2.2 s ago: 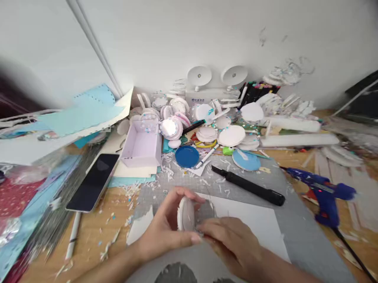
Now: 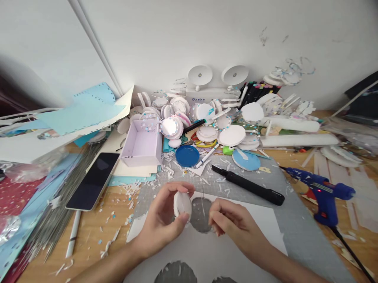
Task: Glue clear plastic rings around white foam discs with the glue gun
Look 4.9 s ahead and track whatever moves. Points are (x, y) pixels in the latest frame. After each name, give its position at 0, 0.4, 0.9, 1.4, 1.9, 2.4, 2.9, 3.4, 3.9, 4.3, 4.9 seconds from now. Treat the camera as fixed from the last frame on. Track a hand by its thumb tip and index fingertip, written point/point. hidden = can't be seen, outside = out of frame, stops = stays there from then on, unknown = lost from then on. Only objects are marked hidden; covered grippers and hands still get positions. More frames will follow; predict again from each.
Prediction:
white foam disc: (182, 208) (185, 214) (189, 220) (188, 224) (188, 227) (187, 227) (188, 227) (189, 215) (194, 228) outside outside
thin clear plastic ring: (200, 211) (199, 211) (200, 220) (197, 222) (197, 228) (194, 228) (193, 228) (199, 216) (199, 227) (201, 275) outside
left hand: (189, 210)/(189, 193) (188, 215)/(194, 194) (199, 230)/(205, 202) (203, 225)/(209, 213) (198, 210)/(210, 213) (197, 211)/(205, 208) (197, 214)/(202, 208) (200, 232)/(203, 190) (202, 257)/(202, 196) outside/(217, 242) outside/(221, 265)
right hand: (211, 210)/(213, 227) (226, 192)/(217, 192) (206, 210)/(200, 216) (213, 210)/(208, 205) (212, 214)/(202, 204) (212, 218)/(200, 216) (211, 216)/(200, 211) (215, 200)/(207, 193) (222, 205)/(210, 198) (220, 250)/(206, 235) (207, 251)/(194, 251)

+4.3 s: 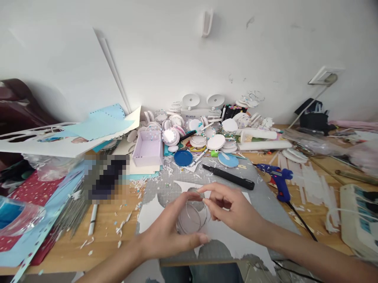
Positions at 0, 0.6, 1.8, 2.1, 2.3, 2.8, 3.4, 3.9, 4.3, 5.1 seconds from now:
white foam disc: (189, 221) (192, 238) (186, 213) (184, 219) (184, 220) (185, 201) (185, 200) (187, 202) (187, 202) (185, 197)
thin clear plastic ring: (194, 216) (198, 231) (191, 210) (187, 218) (186, 219) (185, 201) (186, 201) (188, 202) (188, 203) (185, 197)
left hand: (207, 238)/(203, 198) (206, 234)/(206, 210) (200, 222)/(201, 200) (196, 223)/(200, 208) (196, 226)/(203, 208) (195, 216)/(194, 187) (194, 206)/(190, 183) (183, 192)/(182, 199) (183, 191)/(179, 201) (195, 210)/(191, 181)
right hand: (205, 202)/(197, 196) (197, 201)/(189, 203) (196, 192)/(185, 194) (197, 192)/(186, 201) (194, 194)/(185, 205) (195, 185)/(188, 177) (194, 190)/(195, 198) (192, 195)/(196, 200) (194, 196)/(202, 206) (196, 185)/(202, 198)

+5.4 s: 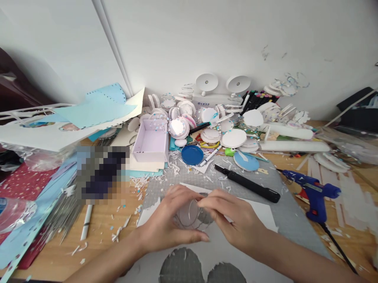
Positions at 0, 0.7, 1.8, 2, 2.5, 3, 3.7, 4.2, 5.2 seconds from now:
white foam disc: (188, 214) (191, 214) (192, 161) (192, 165) stops
thin clear plastic ring: (189, 214) (192, 214) (192, 161) (192, 165) stops
teal tweezers: (256, 156) (256, 156) hidden hidden (248, 151) (247, 152) (249, 164) (233, 199) (247, 197)
left hand: (212, 245)/(209, 203) (206, 246)/(204, 202) (203, 169)/(198, 142) (189, 179)/(185, 142) (191, 270)/(201, 220) (178, 254)/(202, 224) (190, 239)/(195, 214) (210, 212)/(212, 223) (202, 195)/(204, 201)
right hand: (209, 208)/(198, 210) (226, 192)/(219, 185) (251, 156)/(248, 153) (245, 155)/(245, 149) (246, 157)/(246, 151) (249, 154)/(249, 149) (249, 157)/(246, 156) (220, 206)/(217, 195) (220, 196)/(223, 196)

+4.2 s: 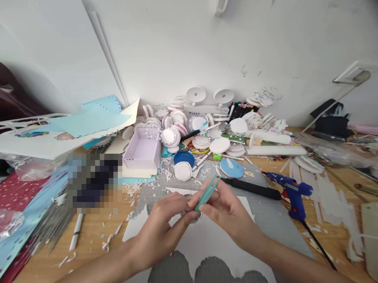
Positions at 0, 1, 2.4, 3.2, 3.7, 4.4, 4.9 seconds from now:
teal tweezers: (207, 193) (223, 195) (211, 209) (211, 213) (212, 198) (220, 210) (217, 229)
left hand: (196, 212)/(199, 222) (190, 197)/(193, 202) (168, 188)/(177, 188) (169, 189)/(177, 189) (187, 210)/(194, 206) (185, 206)/(186, 211) (185, 218)/(185, 223)
right hand: (203, 204)/(202, 195) (206, 197)/(210, 197) (201, 209)/(205, 208) (201, 212)/(203, 213) (206, 199)/(213, 199) (208, 212)/(216, 209) (205, 229)/(212, 234)

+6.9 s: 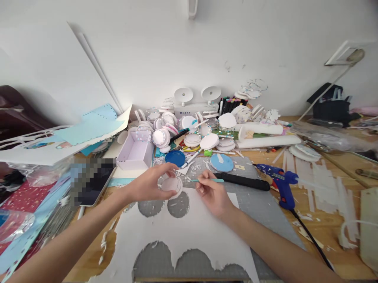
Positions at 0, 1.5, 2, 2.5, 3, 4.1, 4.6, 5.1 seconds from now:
white foam disc: (171, 186) (157, 193) (157, 193) (157, 193) (157, 193) (157, 193) (170, 202) (169, 193)
thin clear plastic ring: (171, 186) (161, 192) (161, 192) (161, 192) (161, 192) (161, 192) (185, 209) (169, 193)
teal tweezers: (209, 181) (190, 228) (177, 241) (174, 239) (161, 241) (150, 233) (174, 231) (168, 206)
blue hot glue gun: (281, 178) (281, 178) (281, 178) (281, 178) (281, 178) (281, 178) (291, 170) (299, 157)
left hand: (175, 192)/(180, 172) (172, 205)/(175, 225) (165, 208)/(161, 230) (172, 219)/(169, 238) (169, 224)/(159, 245) (163, 208)/(156, 228) (174, 236)/(162, 254) (165, 211)/(152, 222)
right hand: (199, 180)/(207, 180) (185, 220)/(180, 234) (187, 230)/(180, 232) (169, 239)/(176, 258) (177, 212)/(172, 216) unknown

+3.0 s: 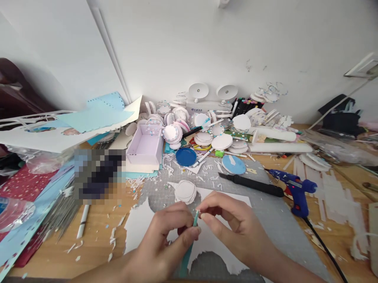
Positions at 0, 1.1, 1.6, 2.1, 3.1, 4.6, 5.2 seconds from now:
white foam disc: (185, 192) (185, 192) (201, 203) (191, 192) stops
thin clear plastic ring: (185, 191) (185, 191) (218, 212) (191, 192) stops
teal tweezers: (189, 244) (172, 234) (202, 234) (188, 206) (177, 215) (174, 217) (172, 217)
blue hot glue gun: (295, 185) (295, 185) (312, 178) (334, 166) (239, 176) (240, 192) (239, 191)
left hand: (197, 226)/(186, 248) (185, 207)/(177, 228) (203, 239)/(191, 258) (185, 211)/(172, 221) (187, 195)/(182, 218) (185, 193)/(184, 216) (184, 193)/(182, 213)

